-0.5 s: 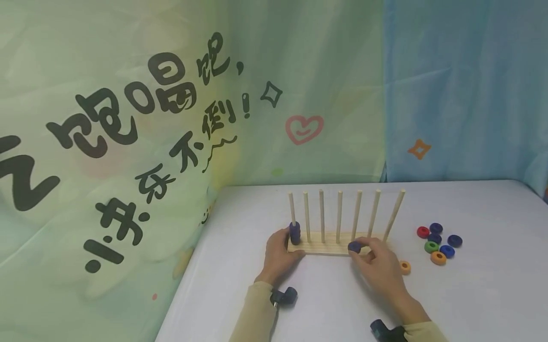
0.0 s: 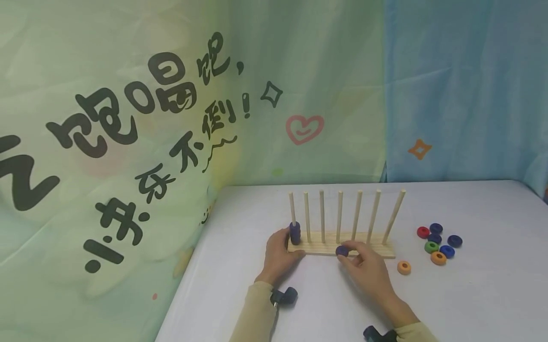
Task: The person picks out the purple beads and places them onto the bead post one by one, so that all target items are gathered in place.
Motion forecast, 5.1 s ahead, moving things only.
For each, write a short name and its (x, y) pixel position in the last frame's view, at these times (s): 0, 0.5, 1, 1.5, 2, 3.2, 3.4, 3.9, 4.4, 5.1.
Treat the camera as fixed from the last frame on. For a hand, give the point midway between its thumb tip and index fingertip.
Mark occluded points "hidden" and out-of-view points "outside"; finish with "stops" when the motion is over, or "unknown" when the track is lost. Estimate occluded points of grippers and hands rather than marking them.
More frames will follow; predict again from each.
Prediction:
purple wooden bead: (342, 251) (336, 239) (320, 218) (306, 208) (304, 192) (291, 191) (291, 193) (294, 221) stops
right hand: (346, 249) (338, 237) (324, 218) (312, 208) (310, 192) (297, 191) (297, 193) (302, 193) (310, 205) (332, 225)

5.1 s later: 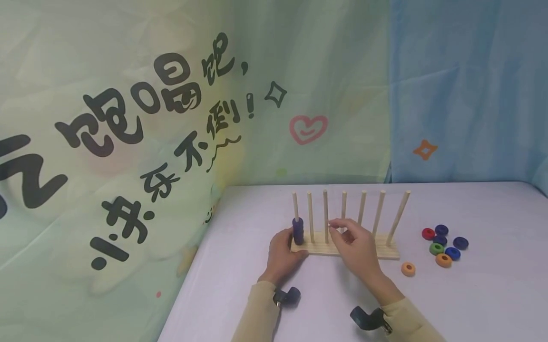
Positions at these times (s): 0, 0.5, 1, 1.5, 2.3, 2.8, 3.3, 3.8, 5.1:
right hand: (335, 225) (362, 236) (380, 238) (399, 235) (440, 234) (462, 238) (478, 244) (471, 246) (471, 242)

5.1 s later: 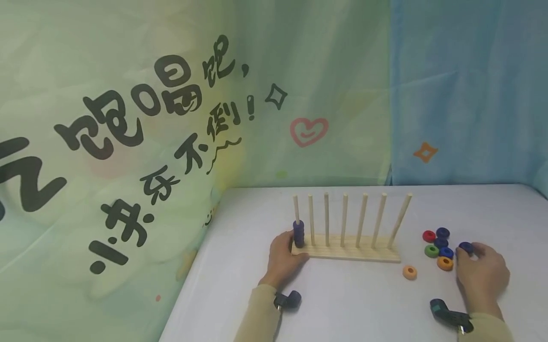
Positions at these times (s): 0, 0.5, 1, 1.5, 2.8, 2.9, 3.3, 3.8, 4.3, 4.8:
purple wooden bead: (466, 248) (472, 245) (458, 238) (424, 236) (378, 248) (374, 249) (362, 249) (347, 255) (335, 253) (326, 241)
right hand: (472, 244) (478, 240) (462, 234) (425, 234) (379, 246) (375, 247) (365, 249) (350, 254) (339, 252) (329, 240)

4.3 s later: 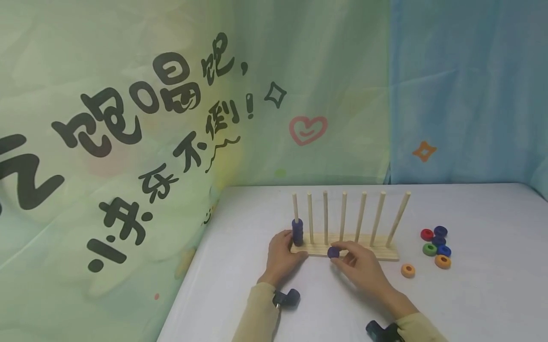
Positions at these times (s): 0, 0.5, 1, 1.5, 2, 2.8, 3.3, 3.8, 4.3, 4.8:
purple wooden bead: (334, 252) (324, 239) (315, 226) (307, 213) (300, 200) (295, 190) (296, 217) stops
right hand: (338, 250) (328, 239) (320, 227) (313, 213) (306, 200) (300, 191) (301, 195) (307, 202) (327, 219) (347, 223)

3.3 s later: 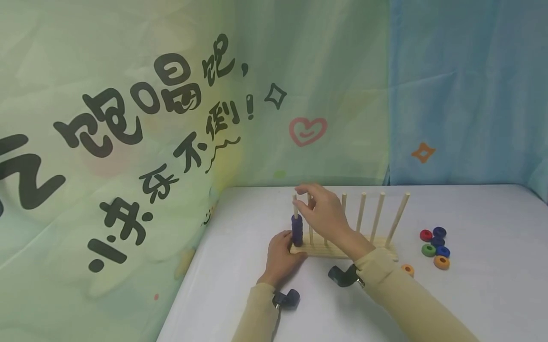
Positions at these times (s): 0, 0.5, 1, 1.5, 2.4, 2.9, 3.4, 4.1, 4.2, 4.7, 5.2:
right hand: (301, 195) (307, 203) (326, 219) (346, 223) (402, 230) (428, 230) (439, 235) (445, 237) (445, 237) (443, 238) (440, 240)

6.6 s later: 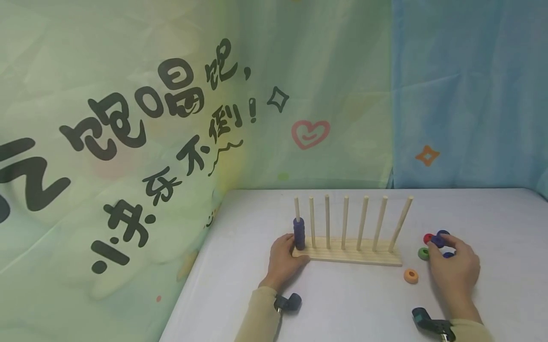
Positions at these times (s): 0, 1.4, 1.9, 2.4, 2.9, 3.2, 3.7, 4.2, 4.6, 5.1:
purple wooden bead: (437, 240) (390, 248) (368, 255) (354, 261) (340, 269) (338, 270) (330, 268) (320, 248) (314, 239) (312, 222)
right hand: (440, 237) (391, 244) (369, 252) (357, 258) (343, 266) (340, 267) (333, 265) (325, 246) (318, 237) (316, 221)

